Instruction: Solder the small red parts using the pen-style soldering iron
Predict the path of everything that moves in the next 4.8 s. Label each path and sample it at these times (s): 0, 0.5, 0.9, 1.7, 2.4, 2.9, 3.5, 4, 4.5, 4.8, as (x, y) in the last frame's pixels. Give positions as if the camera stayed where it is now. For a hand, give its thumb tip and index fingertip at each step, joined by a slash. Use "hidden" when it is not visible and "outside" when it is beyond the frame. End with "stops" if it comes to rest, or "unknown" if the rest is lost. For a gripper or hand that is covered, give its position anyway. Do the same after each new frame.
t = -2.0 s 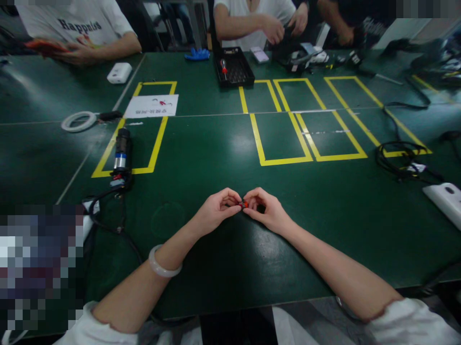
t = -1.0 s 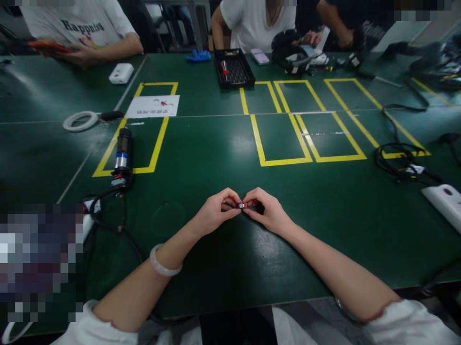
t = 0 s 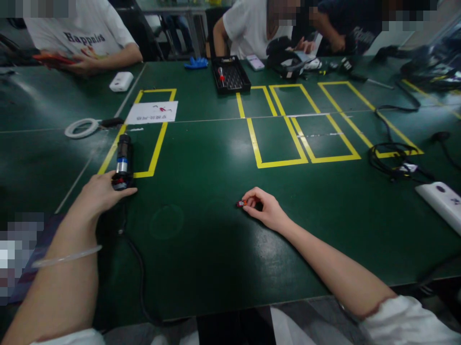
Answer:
black pen-style corded tool with blue band: (123, 162) (180, 168) (235, 176) (236, 175) (188, 171) (126, 164) stops
small red part with metal tab: (242, 204) (242, 203) (247, 198) (243, 197) (188, 197) (127, 185) (136, 177) (240, 210) (242, 206) (241, 205)
left hand: (143, 186)/(124, 183) (193, 195)/(179, 178) (240, 210)/(231, 183) (248, 205)/(234, 179) (192, 197)/(185, 175) (135, 187)/(121, 171) (147, 181)/(140, 179) (241, 211)/(245, 194) (240, 209)/(239, 208) (241, 212)/(238, 207)
right hand: (245, 208)/(244, 202) (245, 207)/(244, 201) (251, 202)/(249, 198) (255, 199)/(249, 196) (254, 200)/(248, 200) (253, 201)/(247, 201) (251, 202)/(245, 202) (241, 215)/(238, 209) (241, 211)/(240, 207) (240, 211)/(239, 204)

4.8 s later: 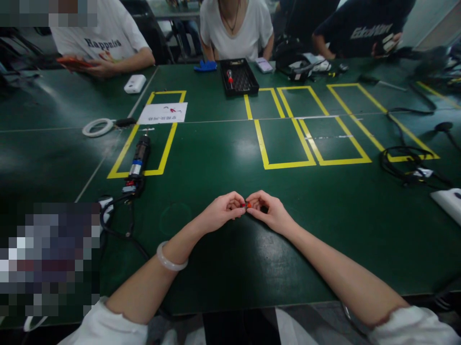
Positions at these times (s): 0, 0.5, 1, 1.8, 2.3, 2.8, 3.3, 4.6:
black pen-style corded tool with blue band: (138, 163) (138, 163) (138, 163) (141, 163) (182, 170) (240, 177) (243, 178) (149, 162)
small red part with metal tab: (248, 205) (247, 205) (246, 206) (247, 205) (247, 205) (252, 200) (251, 200) (149, 185)
left hand: (248, 211)/(245, 207) (246, 209)/(244, 204) (245, 211)/(245, 202) (148, 191)/(137, 177) (195, 197)/(182, 180) (247, 212)/(238, 186) (250, 212)/(241, 185) (156, 185)/(143, 170)
right hand: (247, 211)/(246, 204) (247, 212)/(247, 204) (249, 211)/(248, 207) (250, 210)/(249, 206) (249, 210)/(249, 205) (254, 203)/(254, 200) stops

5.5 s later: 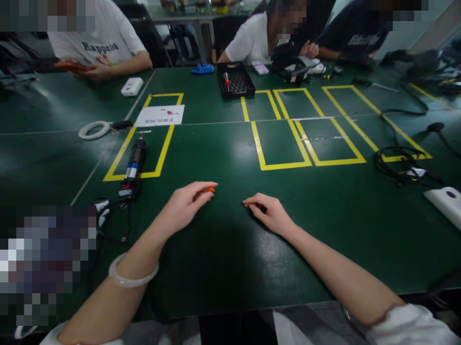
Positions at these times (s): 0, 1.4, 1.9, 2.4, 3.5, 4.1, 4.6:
black pen-style corded tool with blue band: (134, 166) (134, 166) (134, 166) hidden (235, 178) (233, 176) (195, 170)
small red part with metal tab: (210, 190) (241, 207) (242, 208) (242, 207) (245, 201) (239, 202) (192, 197)
left hand: (208, 193)/(211, 185) (240, 212)/(238, 207) (205, 193)/(201, 178) unknown
right hand: (250, 207)/(242, 205) (244, 214)/(243, 207) (245, 212)/(243, 207) (244, 212)/(243, 207) (248, 206)/(247, 202) (251, 207)/(242, 200) (251, 210)/(241, 204)

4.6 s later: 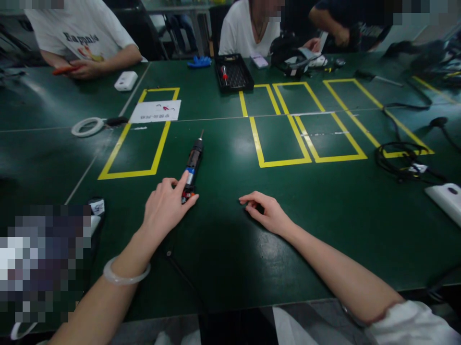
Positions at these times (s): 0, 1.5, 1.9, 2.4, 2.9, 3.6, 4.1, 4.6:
black pen-style corded tool with blue band: (192, 168) (126, 164) (126, 164) (126, 164) (126, 164) (126, 164) (126, 164) (131, 168)
small red part with metal tab: (189, 196) (235, 201) (239, 209) (241, 207) stops
left hand: (196, 194)/(187, 171) (234, 199)/(237, 194) (239, 202)/(242, 199) (241, 210)/(240, 206) (242, 213)/(241, 206) (241, 211)/(240, 206) (153, 186)/(137, 170) (146, 195)/(134, 176)
right hand: (250, 209)/(239, 202) (245, 214)/(239, 203) (241, 214)/(240, 208) (242, 211)/(242, 204) (245, 213)/(244, 208) stops

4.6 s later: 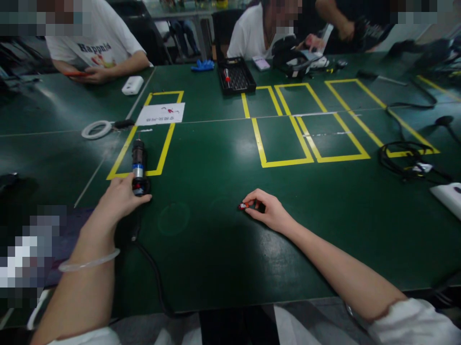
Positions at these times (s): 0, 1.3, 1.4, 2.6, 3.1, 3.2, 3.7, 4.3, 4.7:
black pen-style corded tool with blue band: (138, 168) (243, 174) (243, 174) (136, 163) stops
small red part with metal tab: (244, 205) (249, 197) (249, 197) (134, 183) (134, 182) (137, 178) (244, 207) stops
left hand: (151, 194)/(140, 175) (250, 207)/(242, 179) (251, 205)/(242, 178) (141, 184)/(127, 172) (142, 183)/(131, 182) (149, 180)/(139, 179) (246, 207)/(249, 188) (244, 205)/(244, 207) (244, 209)/(243, 205)
right hand: (248, 210)/(244, 205) (259, 200)/(251, 191) (260, 199)/(252, 192) (255, 202)/(248, 201) (254, 203)/(247, 203) (254, 203)/(247, 202) (246, 214)/(242, 207) (246, 210)/(245, 205) (245, 208)/(245, 204)

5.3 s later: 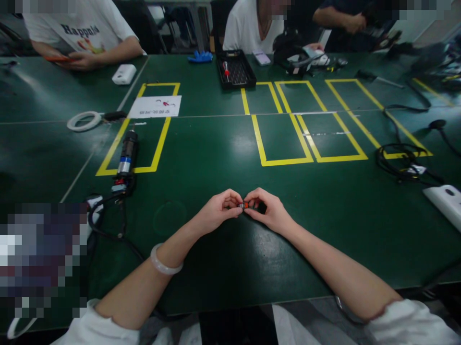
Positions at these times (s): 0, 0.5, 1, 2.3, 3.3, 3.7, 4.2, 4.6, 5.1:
black pen-style corded tool with blue band: (127, 160) (127, 160) (127, 160) (243, 169) (216, 164) (149, 157) (128, 154) stops
small red part with metal tab: (243, 205) (244, 205) (245, 204) (253, 192) (211, 191) (150, 178) (134, 176) (140, 170) (244, 204)
left hand: (244, 211)/(242, 205) (227, 197)/(227, 189) (141, 187)/(127, 173) (252, 206)/(241, 176) (217, 190)/(215, 168) (159, 178)/(149, 162) (142, 175)/(126, 165) (153, 170)/(145, 168) (244, 208)/(245, 198)
right hand: (247, 210)/(245, 204) (249, 210)/(247, 205) (249, 208)/(247, 203) (256, 195)/(255, 192) (261, 198)/(253, 193) (259, 199)/(251, 195) (258, 199)/(251, 195) (256, 200)/(249, 196) (247, 213)/(243, 203)

